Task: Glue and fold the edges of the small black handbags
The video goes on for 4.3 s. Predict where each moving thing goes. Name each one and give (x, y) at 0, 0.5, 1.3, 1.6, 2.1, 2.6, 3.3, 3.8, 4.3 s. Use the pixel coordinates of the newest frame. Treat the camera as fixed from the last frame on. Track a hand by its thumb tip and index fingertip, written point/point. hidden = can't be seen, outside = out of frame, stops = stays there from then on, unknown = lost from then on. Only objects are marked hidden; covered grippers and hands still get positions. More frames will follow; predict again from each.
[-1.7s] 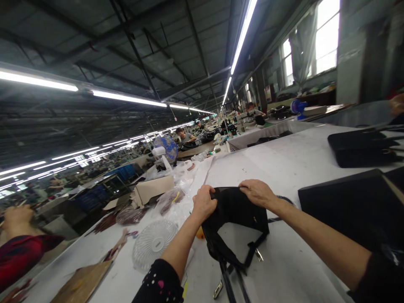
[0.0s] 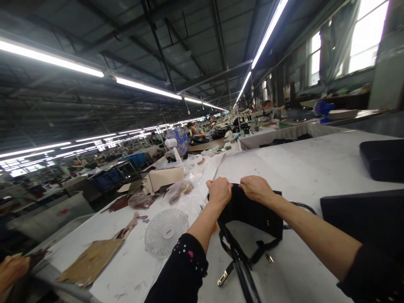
small black handbag: (249, 219) (250, 224) (258, 224) stops
left hand: (231, 184)/(228, 187) (229, 200)/(224, 185) (230, 194)/(233, 191) (233, 192)/(232, 192) (231, 190)/(229, 192) (232, 189)/(230, 191) (228, 197)/(225, 189) (228, 196)/(227, 194) (229, 192)/(227, 193)
right hand: (240, 185)/(243, 188) (239, 190)/(236, 190) (248, 188)/(248, 192) (248, 191)/(242, 186) (242, 186)/(243, 188) (242, 186)/(243, 186) (237, 187)/(240, 186) (236, 187)/(240, 188) (236, 177)/(234, 180)

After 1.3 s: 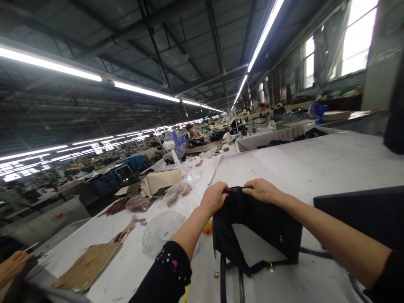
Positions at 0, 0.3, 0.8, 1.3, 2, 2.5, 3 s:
left hand: (227, 195)/(229, 192) (229, 193)/(228, 193) (228, 191)/(226, 193) (228, 191)/(227, 193) (224, 198)/(222, 190) (225, 198)/(224, 196) (225, 194)/(224, 195)
right hand: (244, 189)/(244, 193) (244, 192)/(238, 188) (238, 187)/(239, 189) (238, 187)/(240, 187) (234, 189)/(236, 188) (232, 188)/(236, 189) (232, 179)/(231, 182)

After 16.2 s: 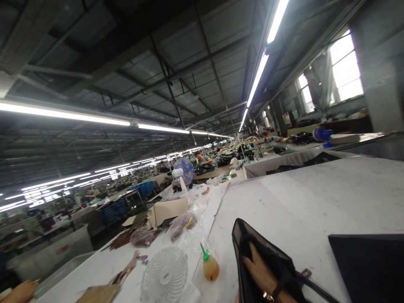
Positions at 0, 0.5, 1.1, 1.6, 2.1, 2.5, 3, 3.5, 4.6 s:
small black handbag: hidden outside (256, 293) (258, 302) outside outside outside (264, 300) (263, 298)

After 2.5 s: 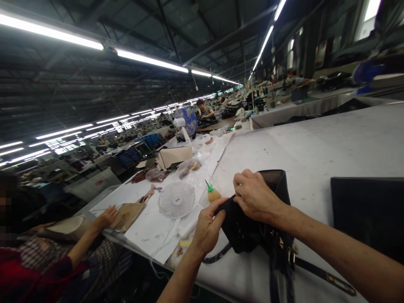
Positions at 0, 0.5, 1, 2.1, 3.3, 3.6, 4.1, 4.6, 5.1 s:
small black handbag: (256, 221) (258, 221) (261, 216) (259, 215) (258, 218) (257, 218) (256, 217) (262, 213) (263, 214)
left hand: (225, 212)/(229, 200) (235, 202)/(235, 207) (232, 200)/(232, 204) (243, 192)/(238, 200) (255, 180)/(256, 183) (257, 181)/(264, 182) (257, 173)/(253, 179) (239, 188)/(240, 175) (256, 182)/(254, 183)
right hand: (235, 197)/(239, 201) (238, 197)/(243, 201) (259, 184)/(264, 188) (265, 180)/(267, 182) (270, 175)/(274, 178) (271, 172)/(275, 177) (271, 170)/(274, 165) (283, 213)/(285, 192) (285, 194)/(285, 186)

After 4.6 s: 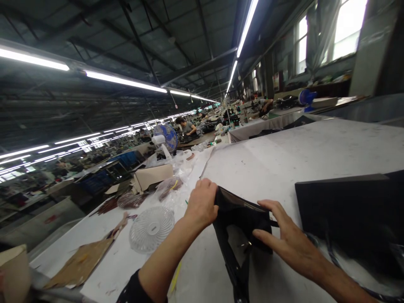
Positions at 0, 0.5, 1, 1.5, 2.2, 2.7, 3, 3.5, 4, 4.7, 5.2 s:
small black handbag: (241, 231) (243, 232) (243, 232) (244, 233) (246, 233) (245, 233) (245, 232) (243, 230) (239, 224) (240, 224) (239, 219)
left hand: (218, 207)/(219, 193) (234, 198)/(232, 199) (231, 188)/(230, 190) (232, 186)/(230, 188) (232, 185)/(229, 188) (224, 185)/(225, 186) (224, 184)/(224, 186) (222, 188)/(221, 184) (217, 191)/(214, 187) (218, 190)/(214, 183) (209, 197)/(212, 191)
right hand: (259, 229)/(259, 205) (259, 207)/(259, 199) (258, 195)/(261, 191) (257, 192)/(259, 185) (243, 189)/(248, 189) (241, 185)/(245, 189) (241, 186)/(244, 189) (230, 184)/(232, 187) (230, 184)/(232, 186) (223, 184)/(224, 185) (226, 184)/(221, 182)

